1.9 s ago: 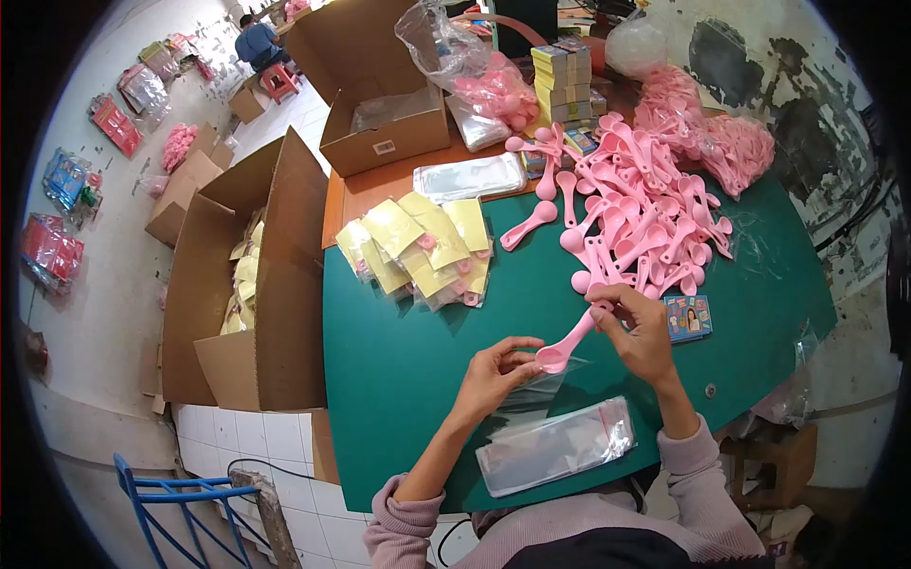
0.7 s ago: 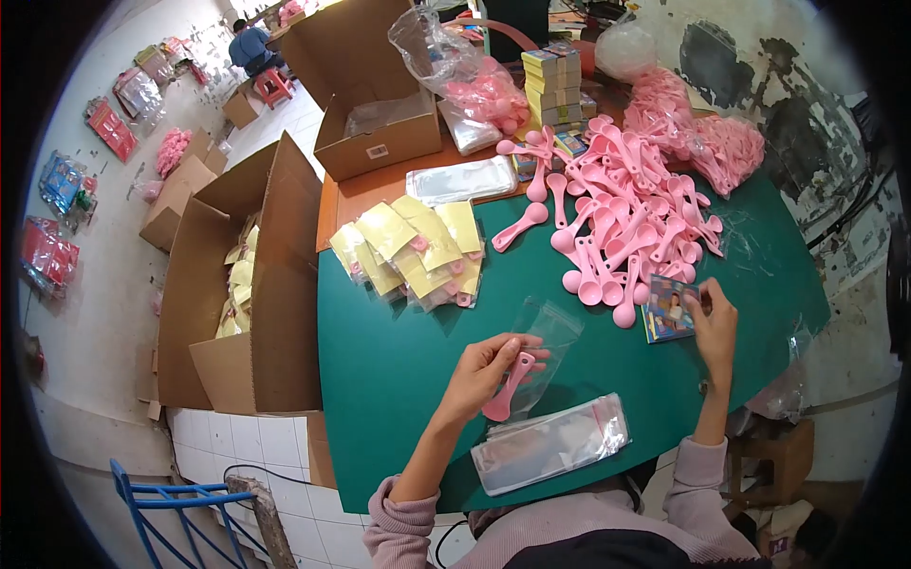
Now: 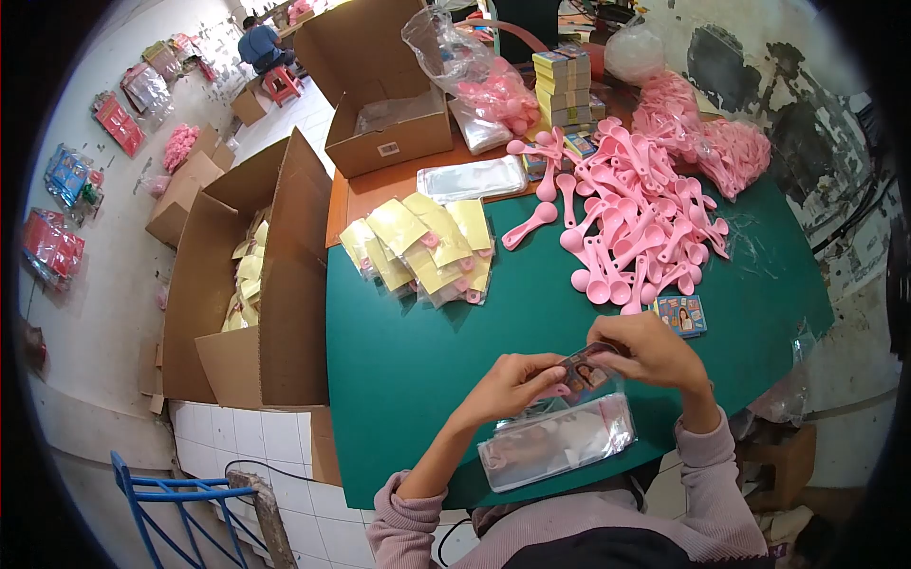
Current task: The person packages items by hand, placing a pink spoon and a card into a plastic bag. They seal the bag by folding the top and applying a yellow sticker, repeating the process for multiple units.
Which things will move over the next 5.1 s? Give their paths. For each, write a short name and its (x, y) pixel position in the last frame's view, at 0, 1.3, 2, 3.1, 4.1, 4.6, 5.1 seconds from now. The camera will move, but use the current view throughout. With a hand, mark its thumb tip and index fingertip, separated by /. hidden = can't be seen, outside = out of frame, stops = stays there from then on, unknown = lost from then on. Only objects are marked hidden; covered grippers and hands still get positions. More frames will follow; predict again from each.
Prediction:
pink plastic spoon: (549, 391) (561, 309) hidden hidden hidden hidden hidden
clear plastic bag: (552, 388) (569, 307) (534, 311) (535, 323) (538, 317) (538, 317) (474, 240)
picture card with yellow back: (585, 368) (564, 299) (533, 295) (534, 305) (538, 310) (539, 311) (473, 236)
left hand: (562, 368)/(573, 363) (521, 348)/(526, 331) (515, 365)/(512, 337) (518, 356)/(533, 354) (532, 358)/(524, 357) (527, 345)/(519, 342) (466, 287)/(455, 260)
right hand: (598, 358)/(600, 346) (584, 313)/(599, 309) (534, 378)/(536, 363) (710, 219)/(723, 184) (563, 343)/(566, 346) (565, 338)/(571, 330) (578, 286)/(583, 266)

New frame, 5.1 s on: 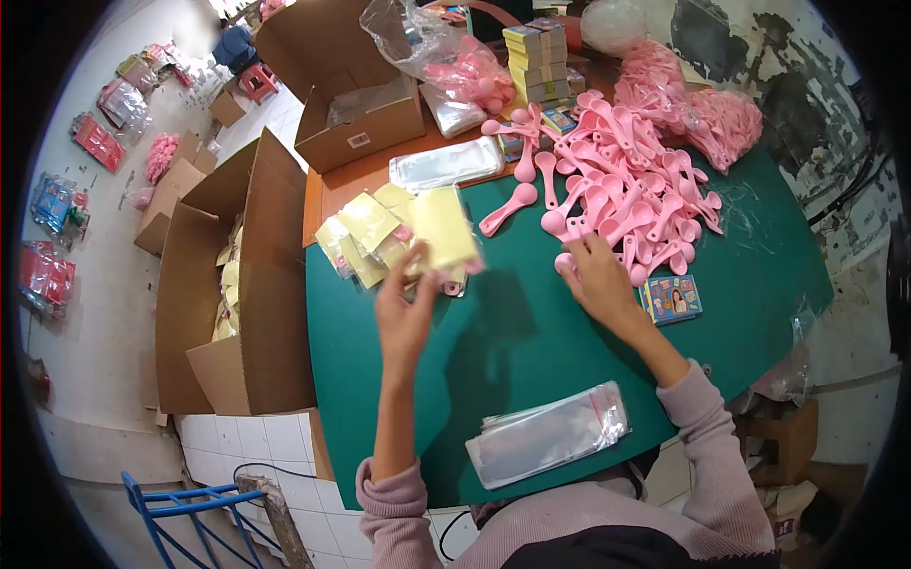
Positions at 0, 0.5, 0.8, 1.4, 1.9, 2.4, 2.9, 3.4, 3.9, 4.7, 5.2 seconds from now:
pink plastic spoon: hidden (586, 232) (580, 290) (543, 296) (530, 331) (503, 367) (490, 365) (504, 371) (501, 376) (494, 383) (503, 391)
clear plastic bag: hidden (552, 432) (536, 393) (503, 378) (522, 364) (525, 342) (515, 341) (524, 356) (521, 357) (524, 353) (519, 379)
picture card with yellow back: (673, 297) (673, 297) (673, 297) (673, 297) (673, 297) (673, 297) (676, 295) (576, 328) (535, 346) (513, 361) (513, 373)
left hand: (440, 282)/(426, 254) (559, 408)/(557, 395) (530, 369)/(530, 362) (505, 329)/(501, 313) (519, 330)/(527, 312) (517, 310)/(539, 321) (508, 305)/(533, 318) (531, 321)/(545, 336) (527, 327)/(541, 317) (522, 322)/(534, 310) (537, 340)/(516, 286)
right hand: (561, 272)/(565, 250) (580, 240)/(582, 206) (590, 251)/(582, 252) (575, 263)/(573, 258) (546, 292)/(548, 288) (623, 322)/(612, 297) (702, 282)/(709, 274) (601, 315)/(602, 304) (560, 327)/(557, 320) (569, 285)/(566, 304) (540, 357)/(534, 344)

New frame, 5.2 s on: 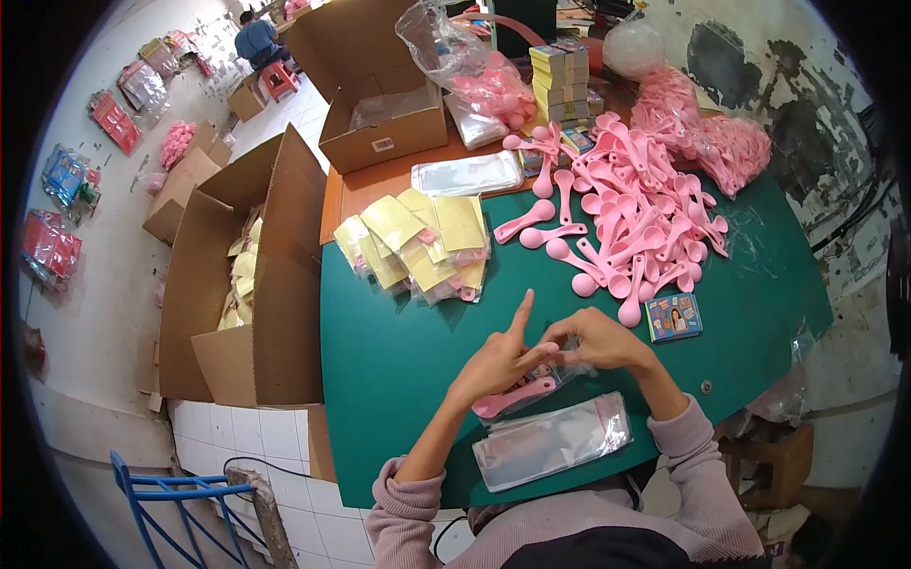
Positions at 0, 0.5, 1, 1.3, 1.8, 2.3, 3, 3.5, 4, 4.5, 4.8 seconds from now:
pink plastic spoon: (514, 395) (539, 353) hidden hidden hidden hidden hidden hidden hidden hidden hidden
clear plastic bag: (530, 384) (545, 340) (522, 303) (522, 303) (517, 317) (525, 318) (524, 311) (521, 312) (464, 271) (413, 270) (413, 270)
picture card with yellow back: (524, 378) (535, 336) (520, 287) (520, 289) (516, 298) (521, 297) (522, 303) (520, 306) (462, 267) (411, 265) (411, 265)
left hand: (550, 347)/(531, 296) (516, 345)/(508, 306) (513, 354)/(521, 338) (514, 362)/(510, 335) (502, 348)/(484, 311) (510, 352)/(529, 340) (521, 349)/(516, 347) (512, 341)/(503, 341) (467, 317)/(446, 283) (573, 416)/(568, 401) (559, 393)/(552, 386)
right hand: (552, 364)/(546, 351) (563, 337)/(565, 332) (541, 358)/(532, 332) (525, 373)/(525, 358) (637, 354)/(638, 338) (602, 325)/(603, 288) (548, 338)/(552, 334) (547, 333)/(556, 328) (578, 321)/(577, 295) (593, 267)/(592, 252) (591, 277)/(585, 270)

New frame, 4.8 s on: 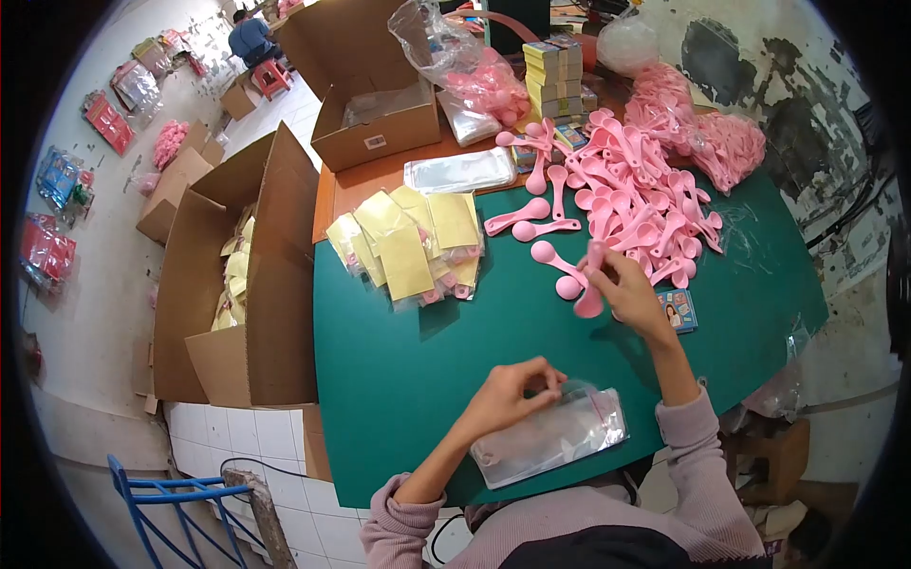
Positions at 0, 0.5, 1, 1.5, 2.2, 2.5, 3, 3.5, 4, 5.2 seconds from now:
pink plastic spoon: (592, 280) (560, 320) (548, 341) (517, 396) (514, 400) (521, 403) (532, 422) (522, 409) (501, 401) (547, 307)
clear plastic bag: (548, 420) (525, 381) (536, 378) (518, 387) (533, 367) (532, 384) (546, 407) (532, 395) (524, 371) (551, 307)
picture card with yellow back: (678, 310) (678, 310) (678, 310) (678, 310) (672, 310) (598, 347) (568, 399) (534, 392) (516, 375) (541, 295)
left hand: (554, 391)/(547, 383) (521, 355)/(517, 339) (527, 355)/(536, 353) (516, 347)/(539, 349) (518, 343)/(542, 345) (536, 352)/(552, 355) (555, 381)/(571, 363) (540, 374)/(547, 351) (514, 352)/(527, 343) (494, 333)/(501, 334)
right hand: (585, 274)/(580, 267) (579, 303)/(580, 279) (558, 324)/(569, 296) (552, 405)/(533, 361) (689, 300)/(697, 294) (631, 326)/(633, 316) (582, 401)/(582, 384) (565, 387)/(564, 374) (571, 338)/(567, 330) (551, 316)/(559, 306)

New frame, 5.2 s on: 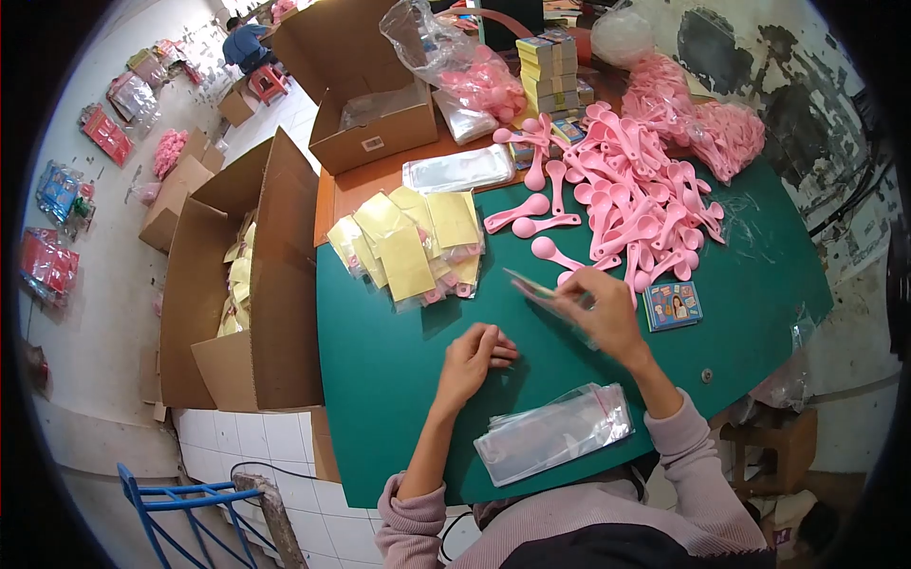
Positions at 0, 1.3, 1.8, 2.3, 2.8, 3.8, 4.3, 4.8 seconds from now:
clear plastic bag: (552, 303) (516, 342) (514, 345) (524, 336) (519, 333) (518, 325) (514, 329) (493, 312)
picture card with yellow back: (541, 292) (513, 326) (512, 324) (520, 317) (516, 314) (516, 319) (511, 322) (491, 307)
left hand: (496, 330)/(503, 331) (504, 388)/(495, 350) (501, 384)/(516, 377) (514, 379)/(527, 376) (512, 394)/(521, 378) (508, 366)/(506, 365) (505, 365)/(498, 367) (488, 351)/(472, 317)
right hand: (552, 312)/(559, 302) (519, 410)/(522, 400) (706, 259)/(710, 257) (552, 375)/(547, 342) (544, 367)/(546, 351) (546, 351)/(549, 349) (540, 344)/(556, 343) (558, 315)/(555, 292)

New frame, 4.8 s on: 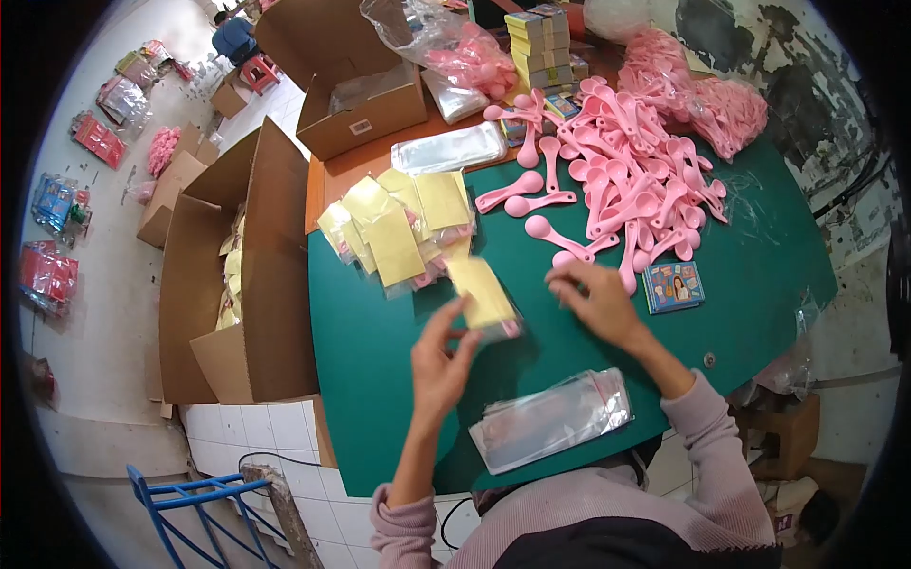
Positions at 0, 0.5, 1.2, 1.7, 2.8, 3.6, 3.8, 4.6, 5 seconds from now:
clear plastic bag: (483, 296) (462, 276) stops
picture card with yellow back: (480, 290) (463, 270) stops
pink plastic spoon: (559, 239) (561, 246) (569, 315) (554, 305) (520, 352) (528, 355) (531, 358) (558, 349) (558, 326)
clear plastic bag: hidden (556, 420) (503, 379) (510, 368) (534, 326) (541, 345) (546, 347) (570, 336) (571, 317)
picture card with yellow back: (675, 286) (675, 286) (675, 286) (675, 286) (673, 284) (598, 306) (595, 319) (561, 332) (558, 309)
left hand: (479, 336)/(463, 301) (562, 391)/(559, 374) (516, 346)/(508, 343) (516, 332)/(510, 320) (522, 287)/(542, 292) (546, 297)/(557, 305) (555, 309)/(562, 310) (539, 354)/(536, 304) (519, 328)/(524, 305)
right hand: (552, 297)/(549, 274) (593, 252)/(589, 237) (576, 285)/(578, 281) (579, 272)/(578, 267) (670, 276)/(680, 258) (629, 289)/(630, 276) (621, 302)/(622, 285) (581, 326)/(587, 320) (591, 320)/(599, 313)

